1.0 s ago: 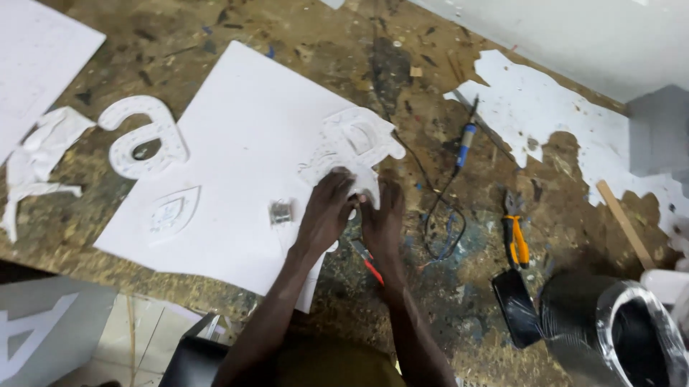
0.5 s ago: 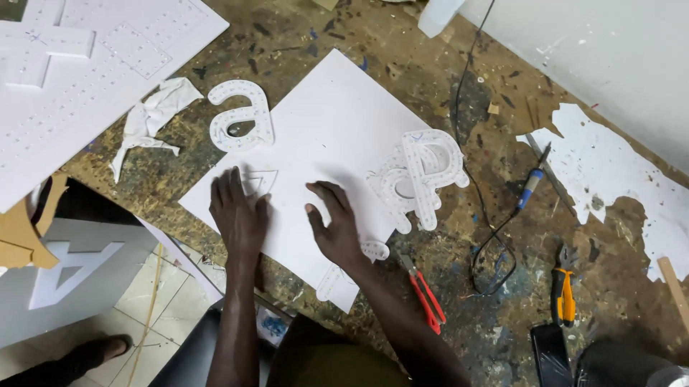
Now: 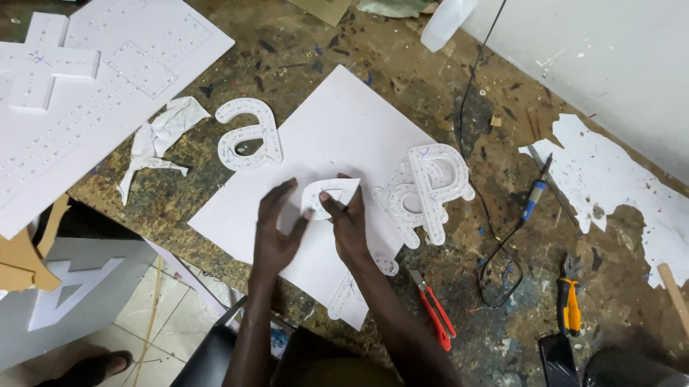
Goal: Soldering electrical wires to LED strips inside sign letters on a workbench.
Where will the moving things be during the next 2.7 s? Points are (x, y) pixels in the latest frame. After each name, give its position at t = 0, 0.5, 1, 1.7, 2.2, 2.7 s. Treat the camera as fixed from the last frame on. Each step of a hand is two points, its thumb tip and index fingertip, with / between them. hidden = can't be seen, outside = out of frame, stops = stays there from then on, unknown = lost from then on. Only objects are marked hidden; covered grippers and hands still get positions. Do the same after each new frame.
white letter a: (250, 135) (268, 130) (437, 169) (426, 192) stops
white leaf-shaped sign piece: (328, 198) (387, 199) hidden hidden hidden hidden
solder wire spool: (355, 229) (355, 229) (355, 229) (362, 232) (338, 211) (362, 212)
long narrow white letter: (349, 288) (349, 288) (349, 288) (354, 273) (446, 177) (439, 162)
left hand: (309, 212)/(295, 182) (294, 164)/(281, 145) (431, 216)/(442, 195) (372, 239)/(368, 212) (344, 215)/(340, 206) (417, 245)/(419, 235)
right hand: (322, 191)/(340, 174) (399, 187)/(399, 170) (476, 184)/(464, 178) (380, 269)/(381, 246) (470, 204)/(478, 194) (468, 216)/(464, 211)

